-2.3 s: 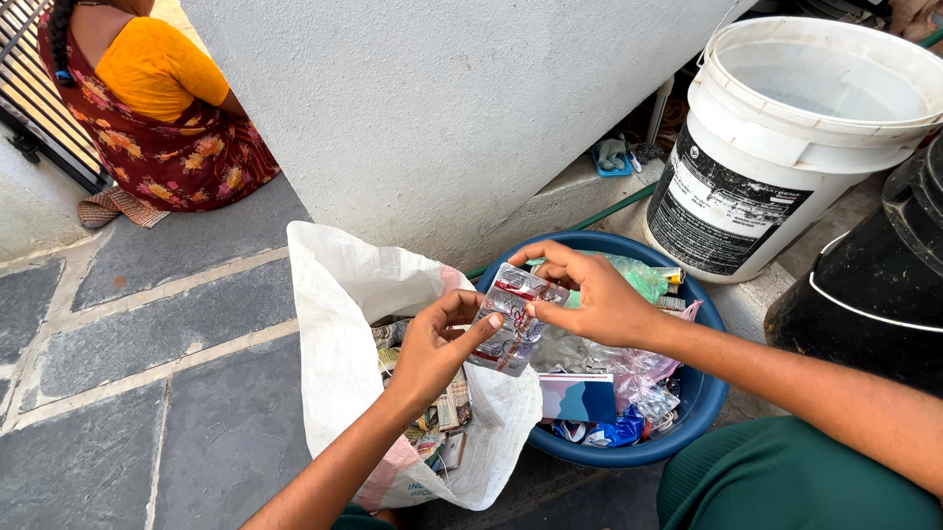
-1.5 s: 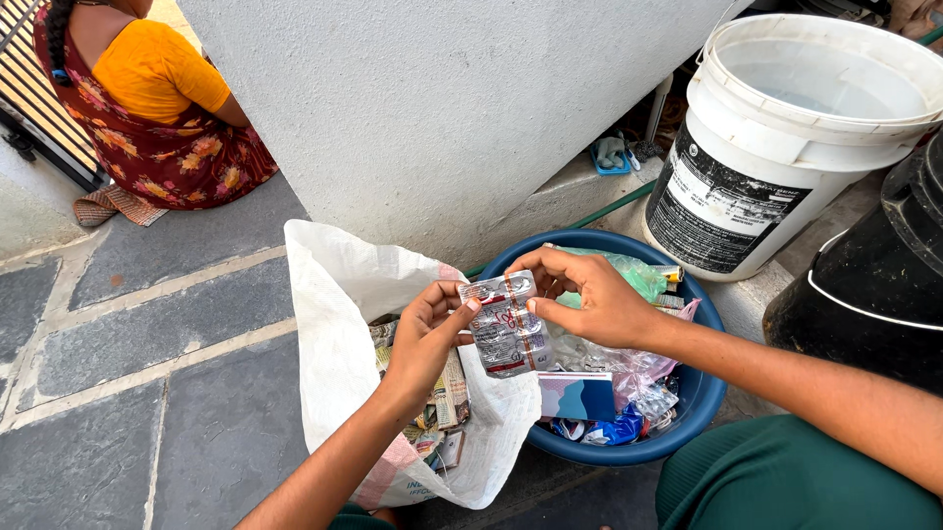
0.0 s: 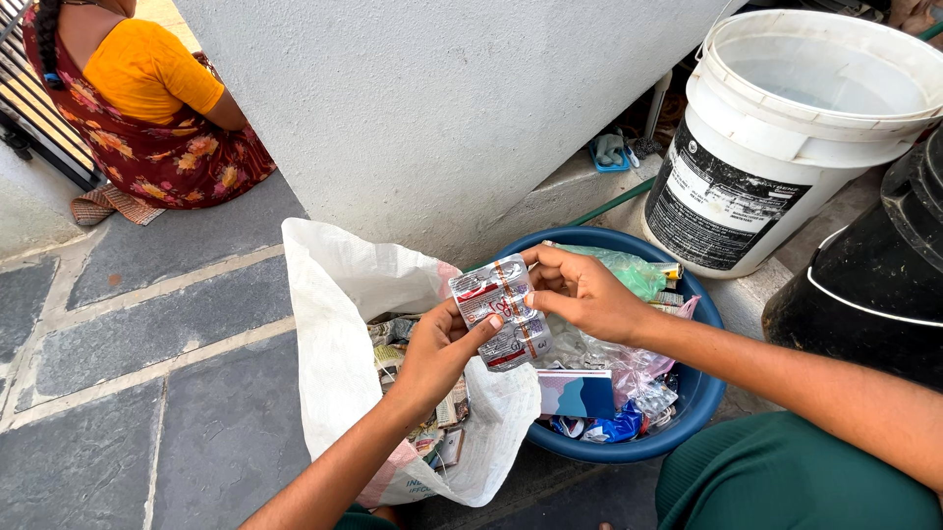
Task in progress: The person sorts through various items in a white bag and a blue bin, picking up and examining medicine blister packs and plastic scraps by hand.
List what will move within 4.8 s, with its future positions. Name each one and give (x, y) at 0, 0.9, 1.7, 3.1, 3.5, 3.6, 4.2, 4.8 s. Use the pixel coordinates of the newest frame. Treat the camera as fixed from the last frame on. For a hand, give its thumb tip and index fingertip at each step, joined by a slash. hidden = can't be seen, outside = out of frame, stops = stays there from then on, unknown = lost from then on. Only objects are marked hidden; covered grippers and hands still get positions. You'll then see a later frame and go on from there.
left hand: (495, 322)/(497, 311) (499, 323)/(500, 313) (507, 339)/(502, 319) (505, 335)/(495, 323) (500, 334)/(493, 315) (497, 334)/(490, 314) (489, 344)/(492, 316) (473, 321)/(477, 283)
right hand: (528, 300)/(508, 275) (513, 328)/(498, 292) (514, 324)/(504, 287) (507, 326)/(497, 307) (506, 316)/(496, 300) (507, 313)/(495, 299) (528, 300)/(511, 296) (534, 312)/(513, 271)

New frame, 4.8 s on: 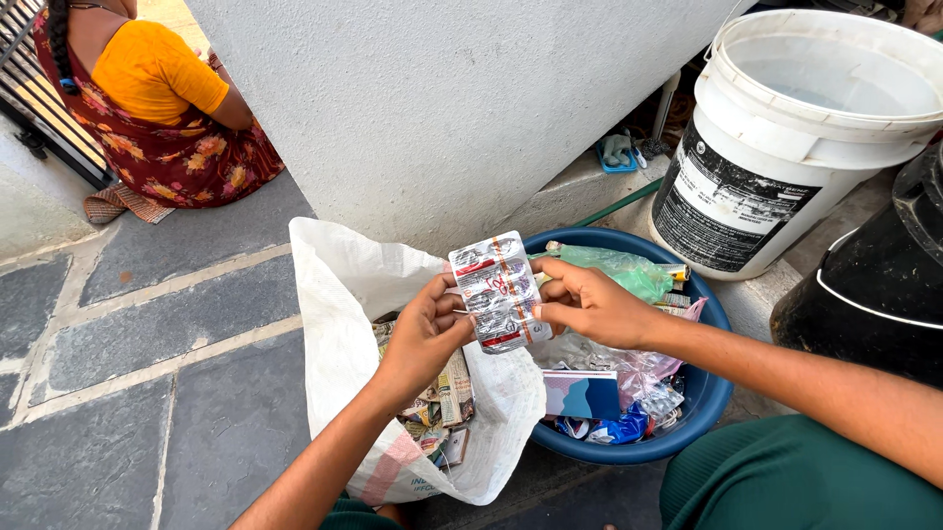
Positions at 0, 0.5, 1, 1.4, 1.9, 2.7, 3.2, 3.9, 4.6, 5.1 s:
large silver blister pack with red stripes: (500, 293) (492, 298) (487, 283) (486, 287) (520, 307) hidden hidden hidden hidden hidden
left hand: (475, 318)/(478, 281) (476, 315)/(473, 281) (478, 312)/(475, 285) (490, 322)/(486, 307) (491, 404)/(484, 373) (471, 445)/(474, 407) (472, 446)/(474, 409) (478, 443)/(480, 406) (427, 456)/(423, 416) outside/(403, 490)
right hand: (535, 309)/(515, 269) (529, 320)/(507, 281) (533, 311)/(515, 279) (535, 315)/(515, 289) (557, 302)/(553, 295) (670, 343)/(661, 342) (690, 337)/(681, 338) (691, 335)/(666, 334) (594, 359)/(576, 341) (528, 371)/(519, 358)

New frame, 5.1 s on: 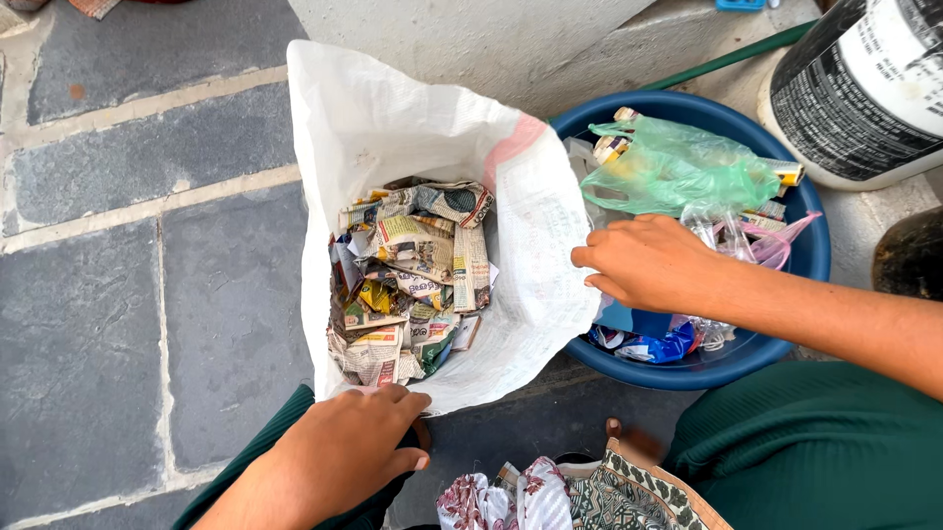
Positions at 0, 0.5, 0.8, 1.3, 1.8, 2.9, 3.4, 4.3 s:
small silver pill blister pack: hidden hidden hidden hidden hidden (417, 239) (606, 231) (657, 204)
left hand: (423, 463)/(423, 407) (411, 476)/(406, 423) (418, 480)/(411, 419) (427, 475)/(412, 414) (423, 460)/(391, 424) (446, 377)/(446, 336) (541, 267)/(531, 228) (591, 256)/(614, 243)
right hand: (594, 285)/(582, 265) (521, 294)/(518, 287) (415, 298)/(416, 294) (416, 299)/(404, 295) (431, 289)/(423, 291) (422, 242)/(432, 234) (633, 242)/(626, 245) (686, 262)/(681, 220)

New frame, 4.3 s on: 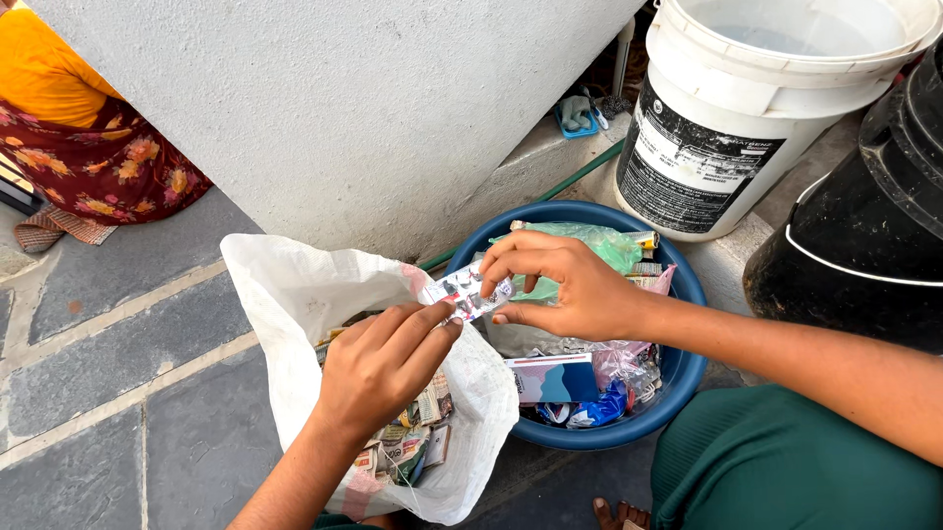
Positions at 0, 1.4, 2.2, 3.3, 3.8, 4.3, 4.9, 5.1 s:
small silver pill blister pack: (467, 293) (437, 319) (418, 292) (432, 302) (426, 302) (427, 305) (415, 303) (419, 304)
left hand: (439, 337)/(446, 324) (426, 364)/(429, 353) (437, 322)/(424, 313) (437, 327)/(429, 312) (430, 325)/(426, 301) (429, 329)/(427, 304) (431, 324)/(424, 310) (437, 323)/(429, 303)
right hand: (496, 325)/(485, 299) (473, 332)/(465, 329) (438, 313)/(436, 301) (446, 325)/(436, 300) (460, 302)/(428, 297) (465, 309)/(427, 300) (442, 306)/(437, 283) (439, 309)/(441, 290)

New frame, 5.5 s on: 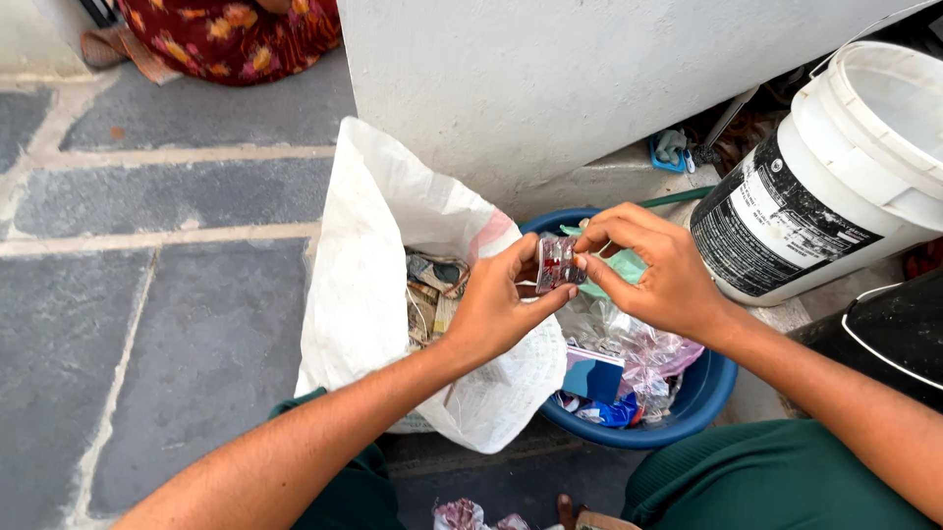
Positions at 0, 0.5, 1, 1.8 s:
small silver pill blister pack: (558, 264) (560, 270) (546, 286) (564, 277)
left hand: (572, 289)/(558, 268) (585, 308)/(569, 265) (547, 258)/(559, 272) (556, 263)/(566, 267)
right hand: (584, 261)/(582, 245) (577, 259)/(584, 243) (569, 277)/(572, 256) (623, 254)/(609, 241)

